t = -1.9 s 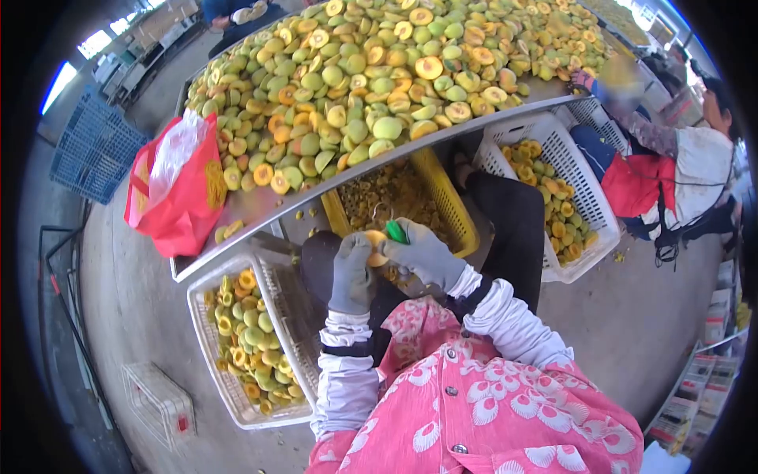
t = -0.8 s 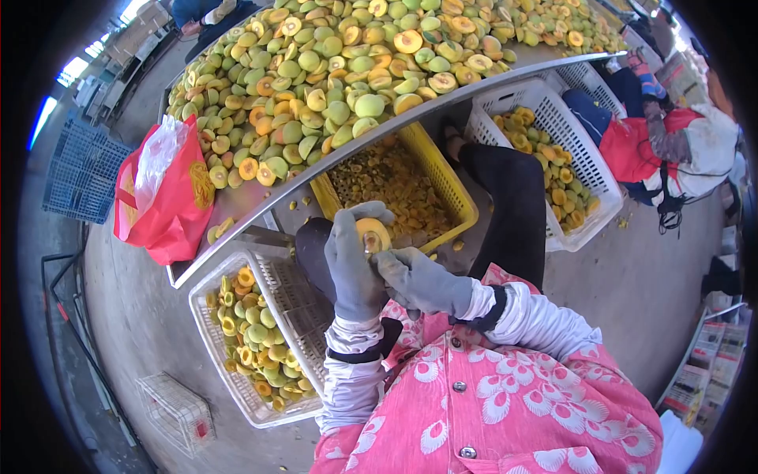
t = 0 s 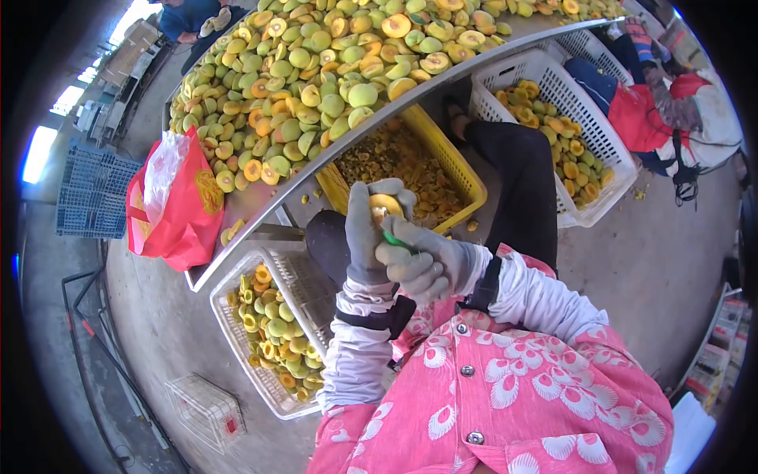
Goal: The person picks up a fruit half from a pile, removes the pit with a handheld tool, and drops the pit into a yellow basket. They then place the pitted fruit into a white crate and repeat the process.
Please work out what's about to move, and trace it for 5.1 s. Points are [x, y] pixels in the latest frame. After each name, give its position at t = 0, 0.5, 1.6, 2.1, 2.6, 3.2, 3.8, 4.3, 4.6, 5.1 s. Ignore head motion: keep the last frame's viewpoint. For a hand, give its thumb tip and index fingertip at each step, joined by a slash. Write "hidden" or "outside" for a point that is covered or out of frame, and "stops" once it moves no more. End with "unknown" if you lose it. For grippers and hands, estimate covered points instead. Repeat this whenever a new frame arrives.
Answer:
green-handled pitting tool: [390, 236] [393, 205] [364, 183] [382, 194] [375, 218] [381, 208] [389, 172] [395, 209] [392, 212] [388, 200]
peach half: [384, 210] [369, 205] hidden hidden hidden hidden hidden hidden hidden hidden
peach half: [280, 165] [280, 165] [309, 178] [354, 194] [360, 200] [369, 193] [377, 214] [367, 208] [372, 213] hidden
left hand: [351, 188]/[391, 182] [361, 191]/[365, 185] [297, 174]/[301, 163] [322, 187]/[351, 170] [325, 188]/[360, 174] [352, 179]/[379, 175] [379, 210]/[392, 205] [353, 199]/[356, 189] [362, 204]/[363, 190] [378, 206]/[378, 196]
right hand: [399, 219]/[413, 255] [386, 214]/[395, 210] [361, 193]/[366, 199] [371, 206]/[376, 202] [370, 233]/[380, 219] [384, 214]/[392, 236] [376, 183]/[379, 188] [395, 226]/[401, 210] [396, 225]/[400, 211] [394, 213]/[396, 210]

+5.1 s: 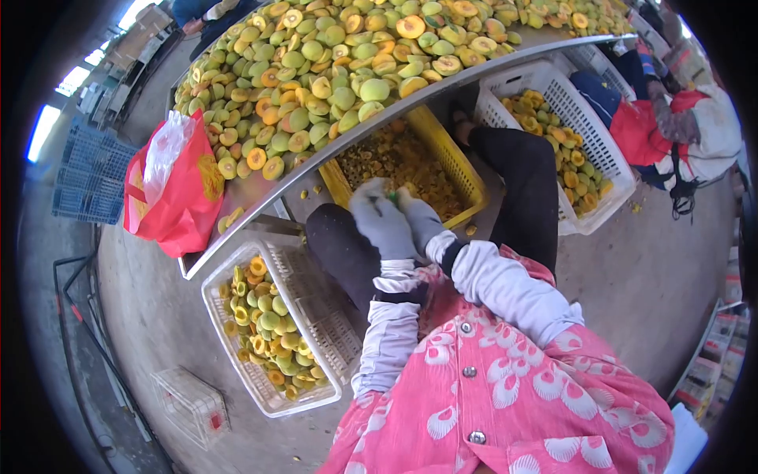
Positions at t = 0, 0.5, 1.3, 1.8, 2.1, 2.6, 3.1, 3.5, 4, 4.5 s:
green-handled pitting tool: [392, 197] [456, 188] [438, 162] [407, 183] [427, 178] [371, 219] [408, 202] [374, 156] [363, 219] [364, 236]
peach half: hidden hidden [411, 151] [393, 180] [379, 206] [325, 228] hidden hidden hidden hidden
peach half: [272, 168] [272, 168] [272, 168] [272, 168] [272, 168] [272, 168] [271, 162] [350, 168] [339, 208] [342, 215]
left hand: [385, 199]/[385, 189] [394, 194]/[390, 191] [407, 147]/[412, 140] [379, 169]/[382, 172] [357, 194]/[359, 194] [319, 219]/[316, 212] [274, 157]/[260, 165] [340, 164]/[337, 146] [319, 201]/[330, 182] [305, 200]/[342, 191]
right hand: [398, 210]/[399, 208] [447, 192]/[453, 195] [433, 169]/[441, 167] [411, 197]/[418, 188] [422, 186]/[430, 184] [368, 226]/[377, 241] [400, 208]/[405, 212] [361, 161]/[364, 171] [356, 232]/[368, 216] [362, 253]/[370, 233]

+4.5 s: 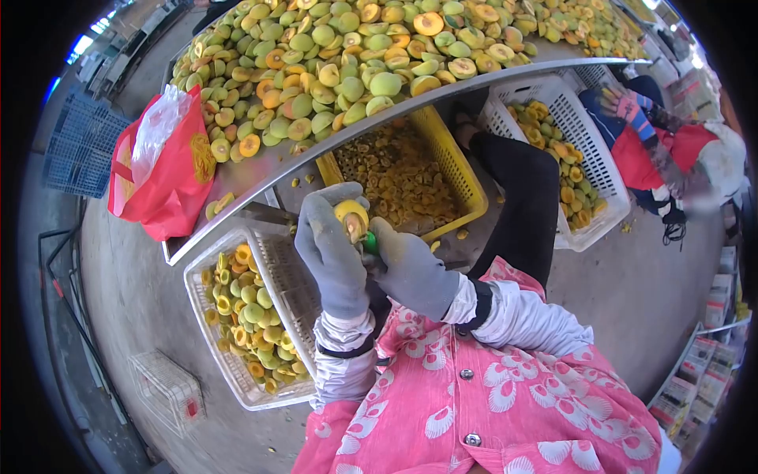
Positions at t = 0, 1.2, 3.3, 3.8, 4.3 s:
green-handled pitting tool: [367, 241] [398, 214] hidden hidden [402, 212]
peach half: [351, 219] [398, 202] hidden hidden hidden
left hand: [313, 200]/[352, 193] [382, 166]/[410, 190] unknown
right hand: [363, 258]/[374, 237] [397, 221]/[411, 253] unknown

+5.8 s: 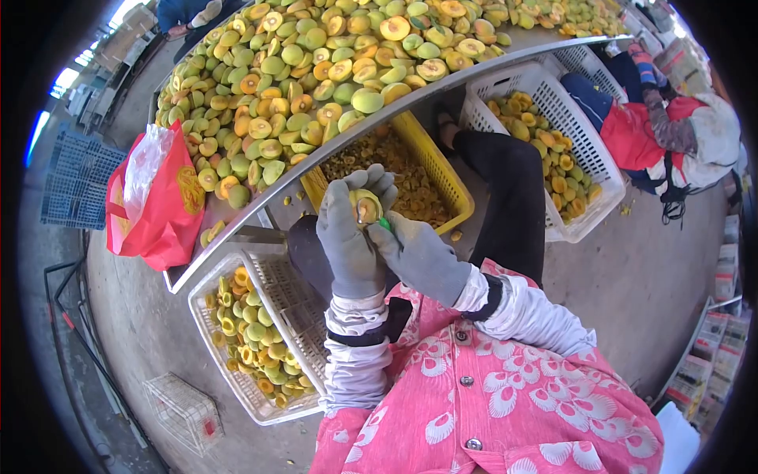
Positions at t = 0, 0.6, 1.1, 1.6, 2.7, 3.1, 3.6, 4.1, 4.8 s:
green-handled pitting tool: [380, 222] [381, 224] [380, 215] [385, 210] [351, 191] [368, 200] [378, 204] [396, 196] [405, 210]
peach half: [365, 207] [382, 211] [386, 206] [365, 209] hidden hidden hidden hidden hidden
peach half: [238, 196] [238, 196] [238, 196] [238, 196] [294, 173] [348, 181] [384, 194] [294, 227] hidden
peach half: hidden hidden hidden hidden [227, 183] [227, 183] [227, 183] [227, 183] [280, 173]
left hand: [328, 187]/[362, 172] [365, 178]/[396, 197] [369, 176]/[398, 189] [351, 196]/[351, 189] [297, 163]/[299, 154] [311, 172]/[353, 158] [356, 171]/[393, 173] [297, 224]/[287, 222] [251, 177]/[238, 169]
right hand: [370, 230]/[382, 233] [385, 227]/[395, 272] [386, 217]/[402, 257] [383, 219]/[392, 214] [345, 198]/[351, 199] [359, 210]/[377, 210] [383, 204]/[396, 251] [388, 205]/[398, 210] [395, 213]/[404, 220]

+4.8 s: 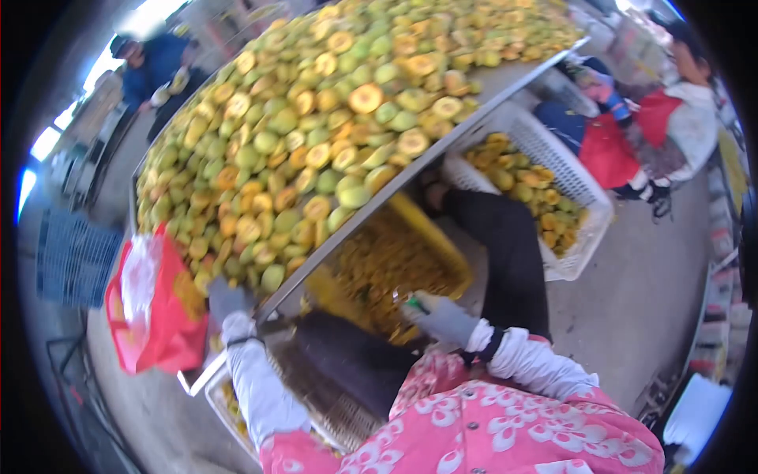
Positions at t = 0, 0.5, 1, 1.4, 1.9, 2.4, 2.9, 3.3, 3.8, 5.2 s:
green-handled pitting tool: [412, 302] [385, 313] [398, 320] [420, 299] [405, 297] [423, 276] [393, 285] [408, 300] [408, 303] [404, 274]
peach half: [291, 310] [380, 316] [426, 323] [398, 299] hidden hidden hidden hidden hidden hidden
peach half: hidden hidden hidden hidden hidden [248, 222] [378, 272] [397, 286] [408, 290] [339, 336]
left hand: [250, 280]/[234, 273] [339, 293]/[368, 270] [367, 295]/[402, 279] [363, 274]/[387, 264] [277, 407]/[263, 397] [252, 218]/[237, 226] [357, 260]/[373, 237] [362, 269]/[393, 249] [390, 273]/[402, 257] [341, 323]/[332, 319]
right hand: [404, 309]/[412, 310] [381, 325]/[388, 313] [403, 328]/[406, 351] [421, 288]/[425, 322] [399, 305]/[409, 311] [415, 280]/[422, 280] [389, 295]/[392, 290] [401, 306]/[395, 313] [408, 310]/[411, 346] [399, 283]/[409, 279]

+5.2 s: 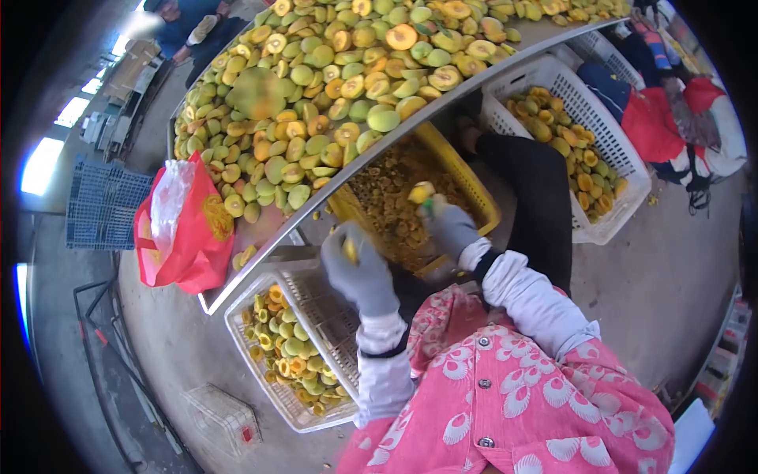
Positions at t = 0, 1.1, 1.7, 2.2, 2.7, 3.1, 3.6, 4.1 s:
green-handled pitting tool: [426, 203] [392, 216] [418, 232] [407, 232] [428, 211] [440, 212] [466, 203] [421, 190]
peach half: hidden [354, 191] [402, 217] [411, 221] [385, 213] [297, 318] hidden hidden
peach half: hidden hidden hidden hidden hidden hidden [390, 116] [383, 210]
left hand: [352, 235]/[345, 232] [357, 191]/[359, 178] [368, 201]/[401, 182] [390, 203]/[419, 192] [362, 199]/[385, 189] [305, 301]/[297, 296] [394, 117]/[380, 105] [363, 201]/[382, 179]
right hand: [421, 211]/[431, 209] [386, 225]/[394, 223] [406, 242]/[408, 236] [413, 240]/[422, 277] [421, 216]/[419, 227] [433, 217]/[446, 215] [456, 205]/[461, 209] [403, 195]/[403, 202]

